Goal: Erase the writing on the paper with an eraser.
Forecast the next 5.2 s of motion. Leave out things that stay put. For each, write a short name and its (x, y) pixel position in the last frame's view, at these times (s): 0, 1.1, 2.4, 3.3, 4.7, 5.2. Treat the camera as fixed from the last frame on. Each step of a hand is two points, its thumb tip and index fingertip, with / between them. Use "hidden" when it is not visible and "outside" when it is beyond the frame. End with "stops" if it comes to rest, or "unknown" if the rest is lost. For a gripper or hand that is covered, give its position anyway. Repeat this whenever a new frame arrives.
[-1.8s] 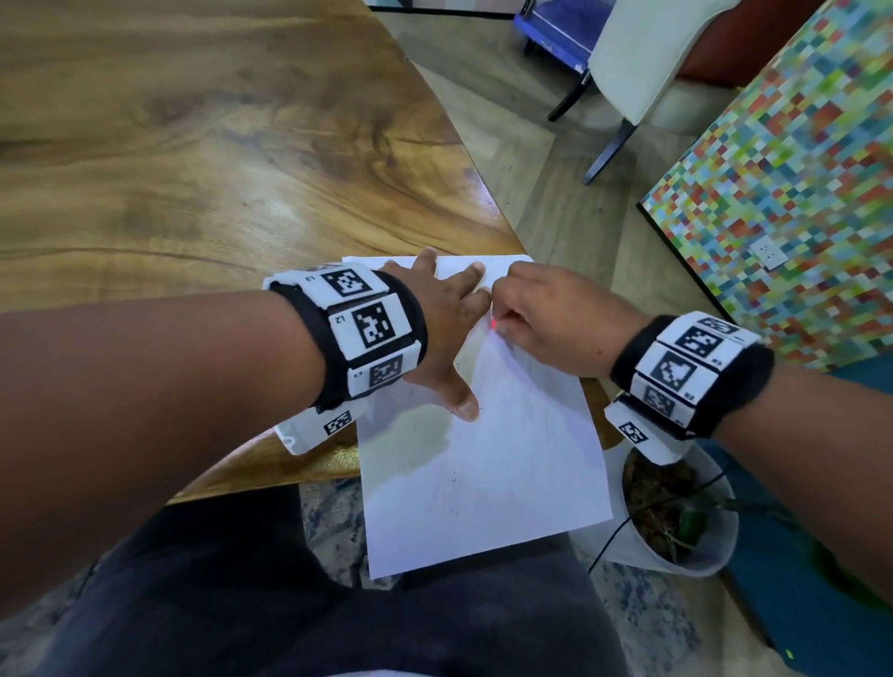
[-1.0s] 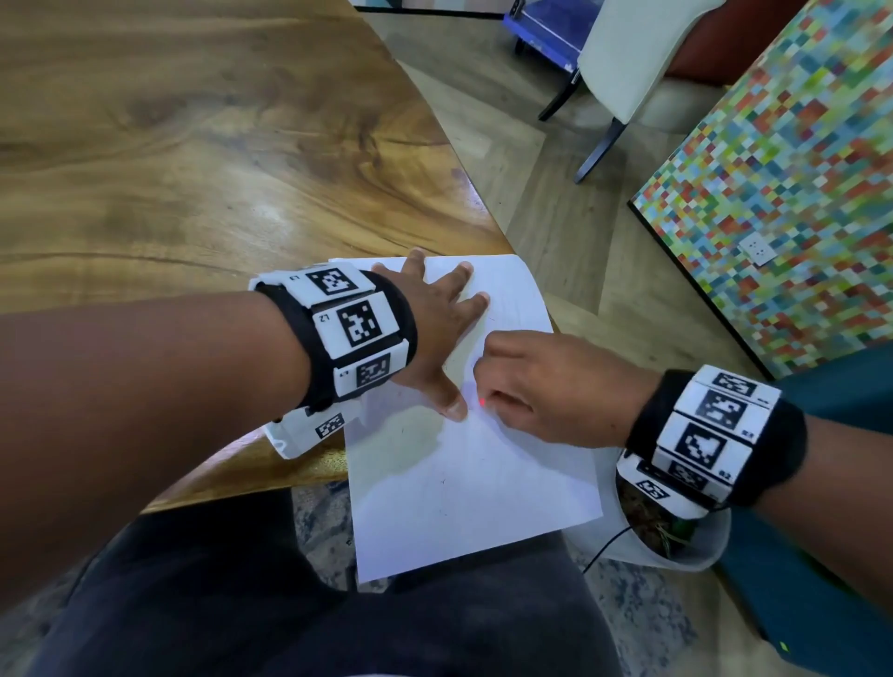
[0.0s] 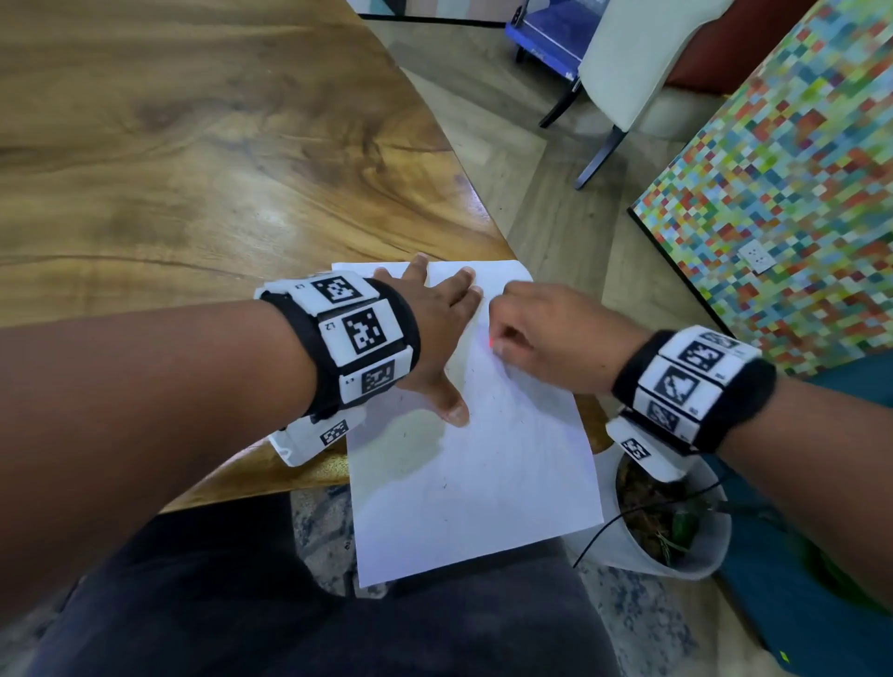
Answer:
small pink eraser: (493, 343) (506, 297) (497, 412) (520, 324) (518, 319) (517, 316)
left hand: (464, 417)/(474, 285) (460, 420)/(493, 287) (480, 415)/(503, 292) (489, 417)/(496, 292) (491, 415)/(497, 284) (491, 415)/(502, 286)
right hand: (499, 340)/(508, 344) (509, 292)/(519, 296) (506, 410)/(514, 416) (524, 317)/(530, 320) stops

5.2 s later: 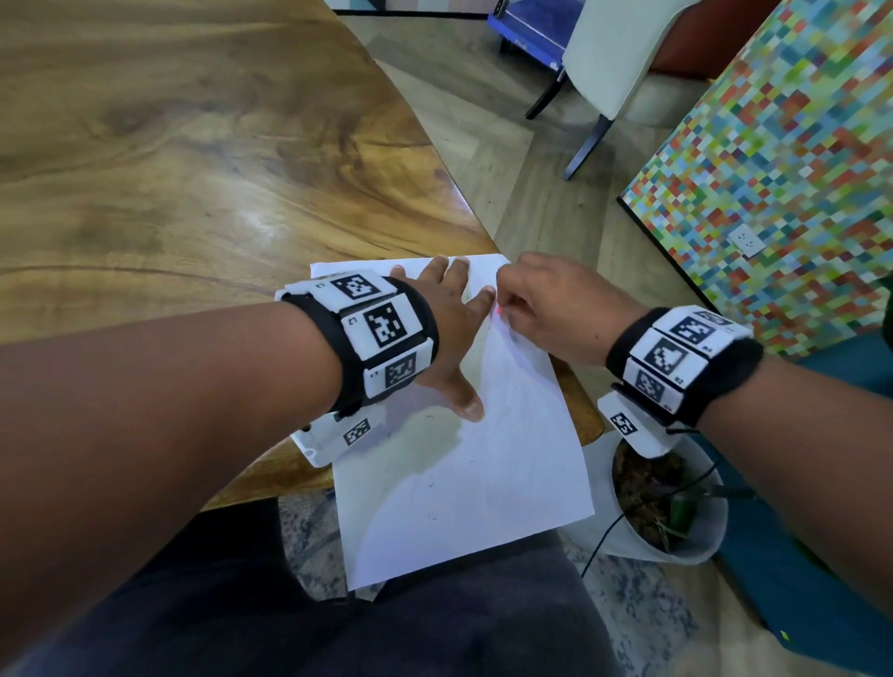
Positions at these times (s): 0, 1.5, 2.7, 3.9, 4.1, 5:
white sheet of paper: (446, 399) (449, 400) (445, 381) stops
small pink eraser: (501, 310) (524, 337) (519, 342) (490, 409) (510, 355) (499, 385)
left hand: (477, 411)/(485, 280) (485, 405)/(492, 295) (475, 430)/(501, 286) (466, 448)/(503, 302) stops
right hand: (505, 304)/(510, 310) (531, 335)/(534, 337) (530, 334)/(534, 342) (502, 409)/(509, 423) (519, 358)/(527, 369) (511, 382)/(513, 392)

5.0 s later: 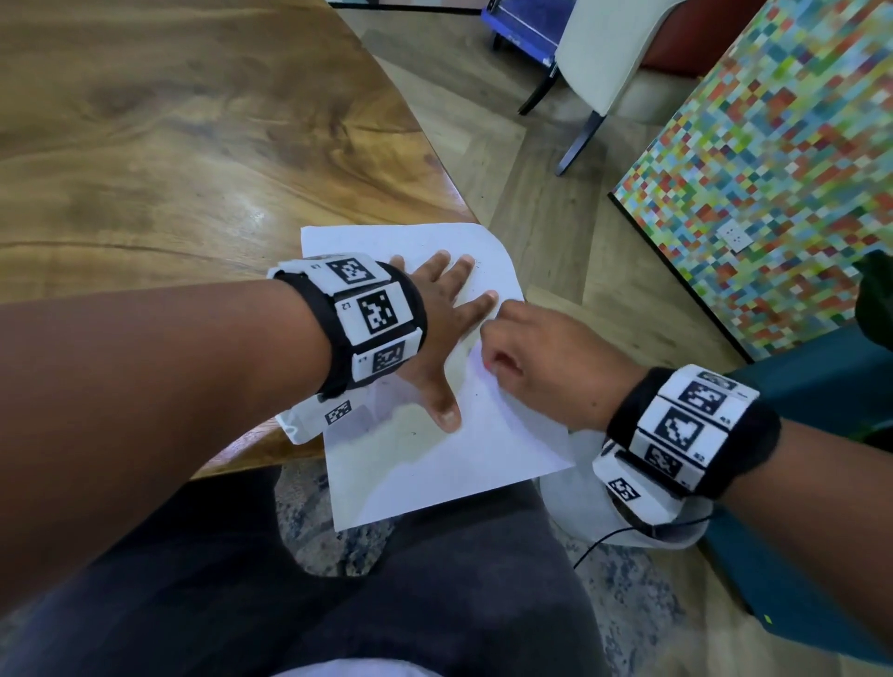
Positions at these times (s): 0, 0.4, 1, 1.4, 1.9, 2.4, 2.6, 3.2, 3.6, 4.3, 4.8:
white sheet of paper: (434, 359) (433, 359) (433, 359) (434, 359) (432, 358) (433, 327) (434, 327) (433, 308) stops
small pink eraser: (486, 362) (486, 406) (502, 369) (497, 407) (515, 337) (504, 308) (498, 375) (502, 355) (513, 326) (496, 372) hidden
left hand: (452, 424)/(490, 284) (451, 424)/(500, 293) (451, 426)/(506, 302) (451, 426)/(506, 301) (469, 427)/(507, 304) (456, 385)/(503, 287) (449, 408)/(499, 279) (453, 390)/(498, 276) (445, 405)/(505, 296) (448, 415)/(504, 292) (450, 415)/(487, 289)
right hand: (497, 359)/(498, 368) (501, 404)/(505, 416) (512, 369)/(517, 377) (508, 403)/(515, 414) (526, 331)/(523, 338) (515, 300)/(514, 310) (512, 372)/(509, 381) (516, 347)/(515, 361) (523, 319)/(521, 327) (509, 372)/(510, 377) (476, 397)/(475, 404)

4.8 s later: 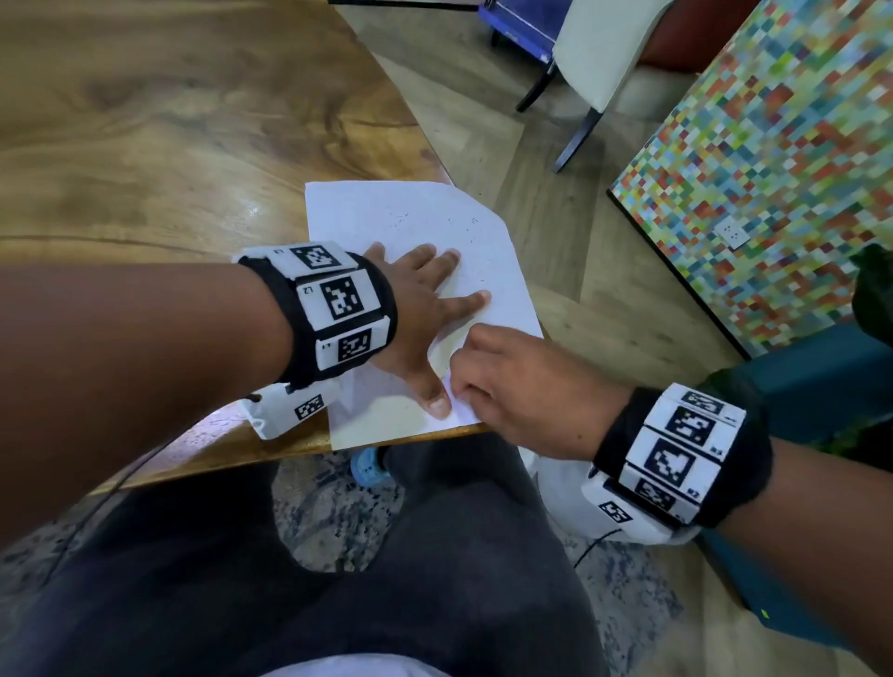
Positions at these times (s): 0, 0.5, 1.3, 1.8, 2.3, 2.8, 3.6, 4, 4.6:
white sheet of paper: (431, 303) (432, 302) (431, 301) (430, 302) (429, 301) (417, 339) (436, 367) stops
small pink eraser: hidden hidden (485, 350) (465, 331) (481, 287) (460, 378) (447, 349) (450, 381) (458, 387)
left hand: (447, 410)/(484, 284) (440, 419)/(481, 286) (440, 417)/(477, 279) (438, 414)/(465, 271) (439, 413)/(465, 268) (416, 399)/(433, 270) (427, 439)/(451, 302) (413, 408)/(426, 269) (414, 408)/(425, 269)
right hand: (473, 392)/(472, 398) (476, 391)/(475, 398) (494, 345)/(495, 352) (474, 325)/(477, 335) (487, 283)/(488, 289) (473, 371)/(473, 378) (458, 349)/(458, 353) (464, 375)/(466, 383) (474, 382)/(475, 388)

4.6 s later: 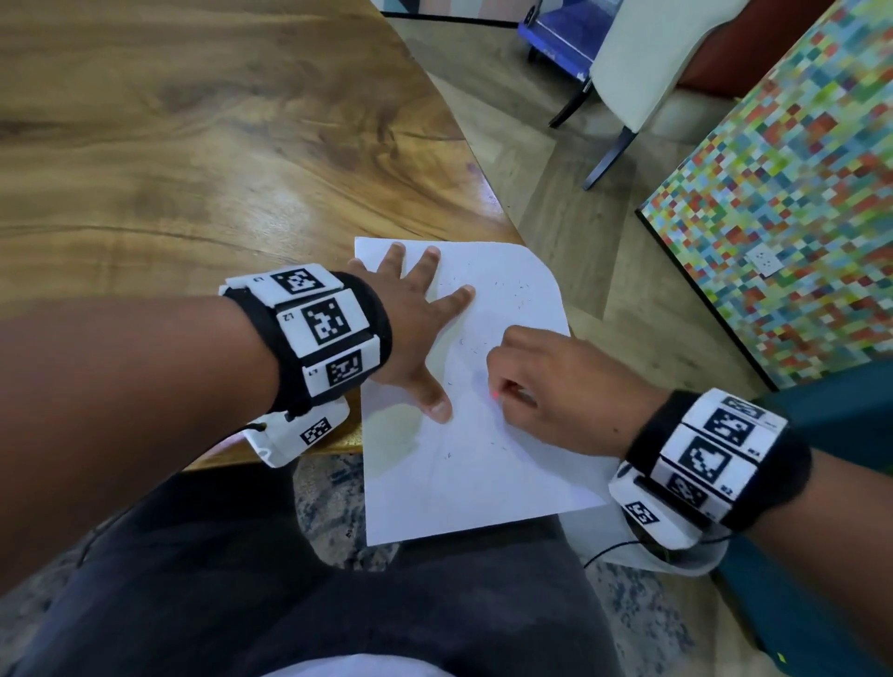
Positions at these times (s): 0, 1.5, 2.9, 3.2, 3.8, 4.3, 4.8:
white sheet of paper: (473, 378) (476, 357) (476, 319) stops
small pink eraser: (495, 398) (472, 313) (446, 361) (438, 402) (488, 390) (475, 412) (497, 397)
left hand: (451, 415)/(467, 280) (458, 376)/(460, 257) (412, 404)/(458, 274) (413, 406)/(460, 277) (416, 408)/(488, 294) (418, 410)/(492, 296) (407, 408)/(488, 300)
right hand: (512, 394)/(512, 401) (477, 306)/(479, 307) (447, 344)/(450, 347) (441, 393)/(448, 396) (503, 387)/(505, 393) (486, 409)/(494, 414) (510, 394)/(517, 399)

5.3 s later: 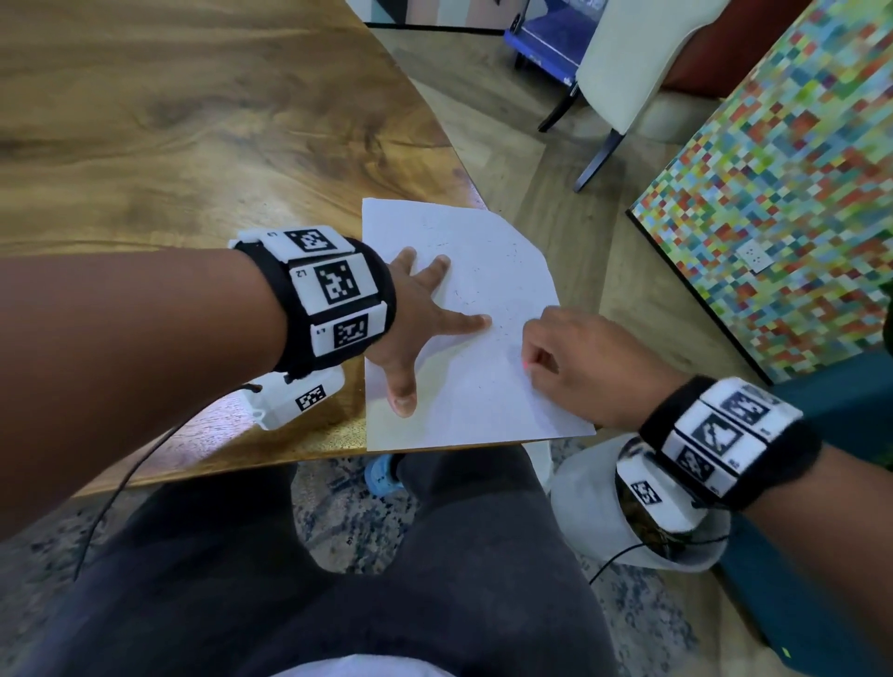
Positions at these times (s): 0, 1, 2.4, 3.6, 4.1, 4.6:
white sheet of paper: (466, 324) (465, 324) (452, 346) stops
small pink eraser: (527, 367) (538, 376) (529, 326) (511, 353) (494, 376) (494, 339)
left hand: (406, 412)/(486, 311) (502, 419)/(527, 308) (489, 416)/(504, 300) (489, 415)/(492, 292) (493, 413)/(488, 291) (453, 427)/(482, 297)
right hand: (540, 363)/(541, 371) (546, 371)/(544, 378) (533, 311)/(535, 320) (516, 341)/(522, 350) (501, 370)/(512, 378) (499, 333)/(501, 339)

